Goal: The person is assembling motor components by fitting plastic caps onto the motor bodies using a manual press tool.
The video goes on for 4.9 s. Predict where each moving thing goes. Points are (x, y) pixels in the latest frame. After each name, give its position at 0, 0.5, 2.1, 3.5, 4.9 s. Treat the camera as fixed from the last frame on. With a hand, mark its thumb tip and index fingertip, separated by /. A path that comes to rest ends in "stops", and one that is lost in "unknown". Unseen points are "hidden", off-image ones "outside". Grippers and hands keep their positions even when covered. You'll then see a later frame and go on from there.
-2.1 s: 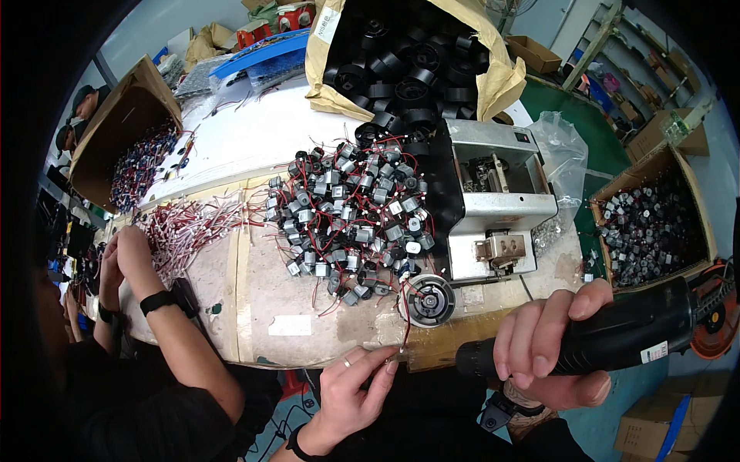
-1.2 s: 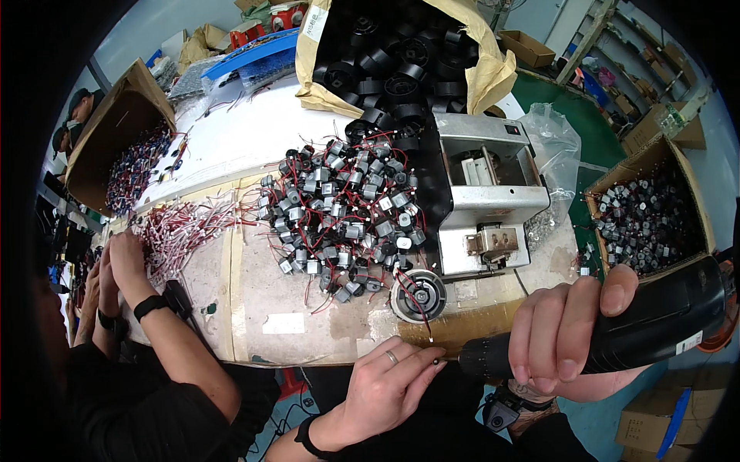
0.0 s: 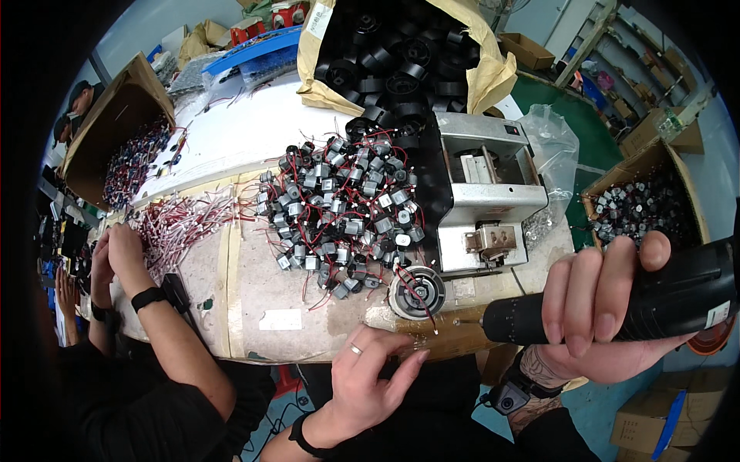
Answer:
black electric screwdriver: (630, 303) (579, 266) (550, 280) (577, 231) (577, 231)
black round housing with circuit board and red wire: (419, 291) (415, 291) (420, 292) (414, 322) (402, 358)
left hand: (420, 356)/(408, 340) (412, 337)/(404, 306) (424, 320)/(413, 299) (423, 342)/(400, 294) (405, 380)/(413, 337)
right hand: (695, 309)/(648, 242) (664, 300)/(520, 210) (641, 308)/(476, 253) (494, 345)/(509, 327) (437, 366)/(439, 356)

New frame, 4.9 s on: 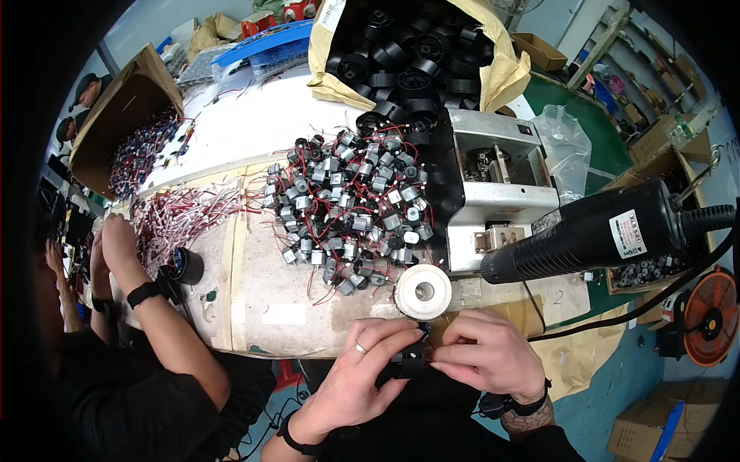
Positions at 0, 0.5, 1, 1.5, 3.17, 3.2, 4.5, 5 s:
black round housing with circuit board and red wire: (406, 357) (402, 354) (395, 354) (401, 351) (450, 351) (451, 353) (413, 299) (425, 290)
left hand: (407, 379)/(418, 336) (411, 378)/(408, 327) (410, 375)/(390, 326) (411, 371)/(394, 329) (448, 379)/(444, 335) (448, 381)/(446, 337) (429, 326)/(409, 303) (442, 311)/(423, 287)
right hand: (440, 366)/(443, 357) (421, 358)/(426, 349) (435, 351)/(436, 318) (443, 354)/(442, 343) (456, 347)/(449, 314) (456, 348)/(449, 315) (473, 331)/(475, 288) (547, 281)/(585, 216)

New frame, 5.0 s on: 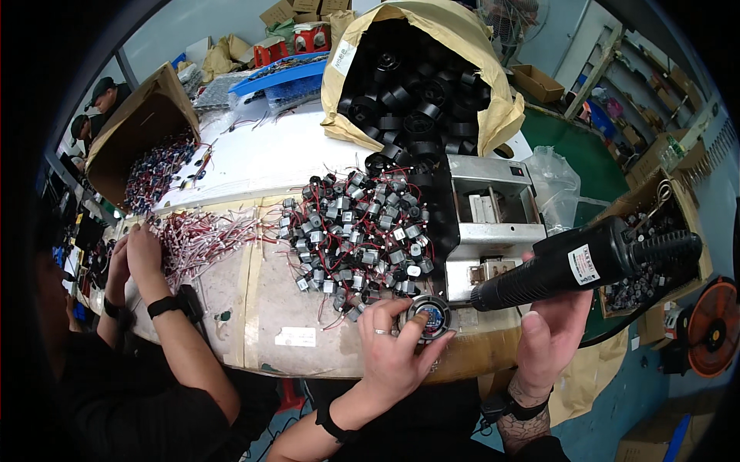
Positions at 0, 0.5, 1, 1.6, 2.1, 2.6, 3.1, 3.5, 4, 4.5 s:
black electric screwdriver: (561, 268) (581, 302) (570, 362) (592, 360) (593, 368) (601, 368) (603, 317) (566, 279) (544, 264) (545, 275)
left hand: (442, 337)/(426, 315) (417, 347)/(401, 313) (372, 346)/(370, 341) (433, 400)/(431, 384) (441, 401)/(450, 390) (438, 388)/(436, 368) (429, 344)/(429, 318) stops
right hand: (533, 308)/(571, 249) (585, 339)/(572, 233) (591, 371)/(548, 361) (627, 363)/(594, 342) (617, 376)/(590, 355) (627, 378)/(600, 364) (668, 336)/(602, 246) (652, 309)/(533, 219) (640, 288)/(497, 231) (637, 298)/(476, 244)

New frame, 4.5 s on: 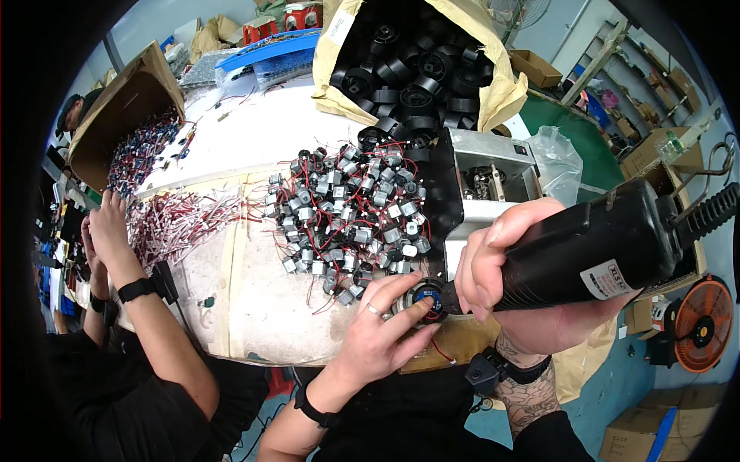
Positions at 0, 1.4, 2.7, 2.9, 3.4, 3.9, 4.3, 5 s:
black electric screwdriver: (572, 256) (550, 294) (546, 295) (542, 292) (544, 283) (528, 262) (531, 269) (539, 292)
black round housing with circuit board and red wire: (428, 300) (394, 295) (178, 203) stops
left hand: (430, 327)/(428, 304) (399, 319)/(382, 267) (311, 283)/(306, 265) (415, 433)/(430, 434) unknown
right hand: (656, 286)/(489, 221) (595, 306)/(507, 271) (590, 304)/(519, 269) (591, 304)/(516, 265) (583, 287)/(527, 252) (570, 266)/(513, 230) (568, 277)/(514, 242) (576, 309)/(499, 274)

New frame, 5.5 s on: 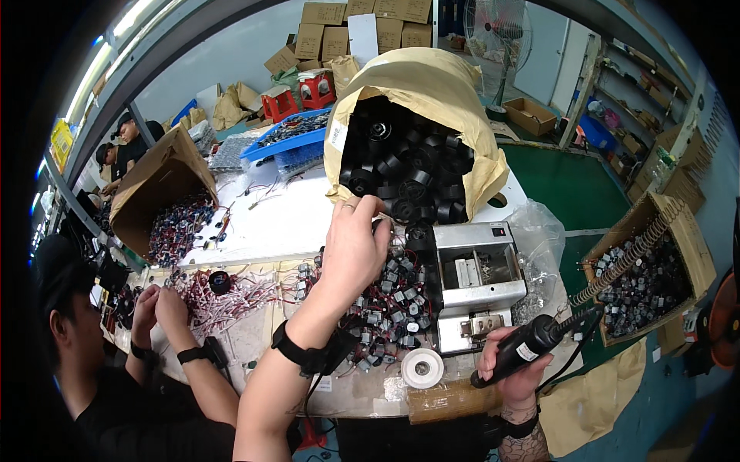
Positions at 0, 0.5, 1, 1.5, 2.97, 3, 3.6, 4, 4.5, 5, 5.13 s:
black round plastic housing: hidden (396, 222) (398, 330) (422, 368) stops
left hand: (388, 222)/(379, 208) (407, 233)/(385, 213) (407, 352)/(405, 299) (423, 392)/(421, 351) (348, 312)/(340, 306) (346, 314)/(339, 308) (369, 340)/(378, 325) (365, 343)/(385, 336) (374, 342)/(384, 338) (355, 312)/(353, 307) (340, 297)/(343, 296)
right hand: (554, 360)/(488, 335) (547, 367)/(484, 336) (558, 355)/(490, 334) (562, 362)/(487, 336) (560, 363)/(493, 335) (561, 362)/(493, 335) (560, 361)/(493, 334) (564, 356)/(502, 331) (567, 347)/(521, 323) (566, 351)/(501, 325) (550, 359)/(490, 330)

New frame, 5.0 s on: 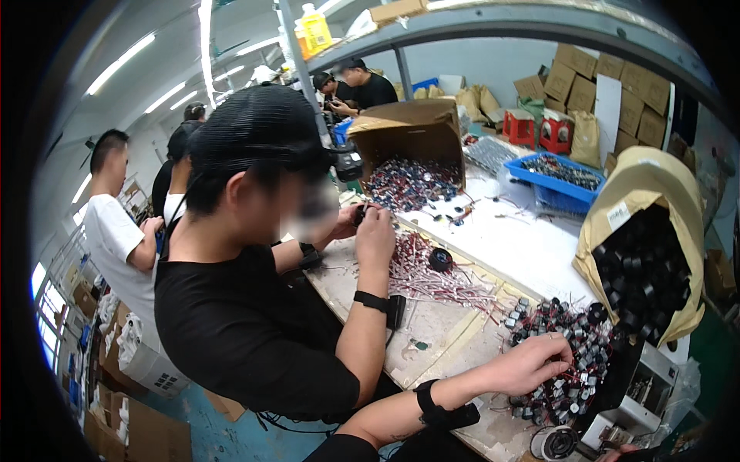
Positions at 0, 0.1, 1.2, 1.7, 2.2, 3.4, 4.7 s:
black electric screwdriver: hidden hidden outside (570, 459) outside hidden hidden
small motor with red wire: hidden hidden (669, 281) (618, 339) (583, 418) hidden (568, 432)
left hand: (566, 368)/(565, 363) (576, 351)/(573, 350) (676, 281)/(668, 281) (626, 339)/(622, 337) (584, 415)/(581, 410) (582, 439)/(583, 432) (568, 432)/(569, 427)
right hand: outside/(630, 441) outside/(625, 440) outside/(576, 435) outside/(556, 435) unknown

